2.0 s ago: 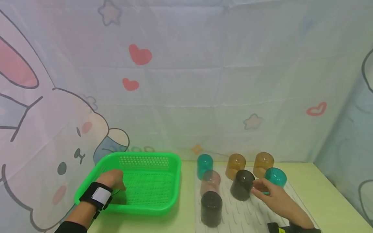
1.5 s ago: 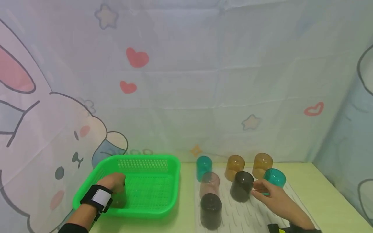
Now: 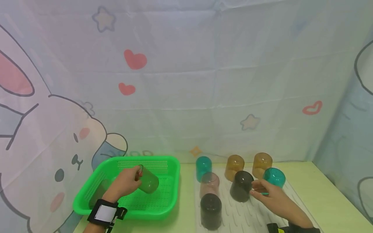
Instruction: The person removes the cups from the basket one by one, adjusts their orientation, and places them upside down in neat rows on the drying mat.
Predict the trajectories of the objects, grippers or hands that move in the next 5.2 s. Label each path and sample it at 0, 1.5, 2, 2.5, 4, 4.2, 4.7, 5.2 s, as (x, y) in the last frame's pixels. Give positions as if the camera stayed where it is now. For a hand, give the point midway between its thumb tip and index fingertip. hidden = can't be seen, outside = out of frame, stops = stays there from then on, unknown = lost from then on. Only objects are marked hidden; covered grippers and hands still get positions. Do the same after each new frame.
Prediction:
translucent pink cup: (146, 179) (203, 169) (218, 176) (230, 182) (247, 202) (248, 206) (249, 210) (250, 210)
left hand: (150, 174) (197, 172) (210, 177) (221, 183) (192, 178) stops
right hand: (250, 183) (246, 179) (244, 174) (241, 173) (246, 186) (247, 192) (246, 196) (246, 196)

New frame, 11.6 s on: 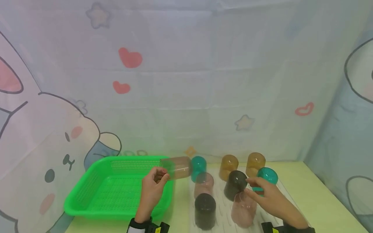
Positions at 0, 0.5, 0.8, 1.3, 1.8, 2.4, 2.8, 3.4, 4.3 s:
translucent pink cup: (176, 168) (186, 169) (198, 173) (208, 179) (218, 186) (225, 182) (247, 179) (286, 188) (275, 204)
left hand: (175, 169) (182, 170) (192, 174) (200, 178) (210, 185) (210, 183) (193, 180) (165, 175) (158, 178)
right hand: (245, 179) (243, 176) (238, 175) (233, 173) (227, 176) (233, 174) (252, 168) (282, 173) (271, 189)

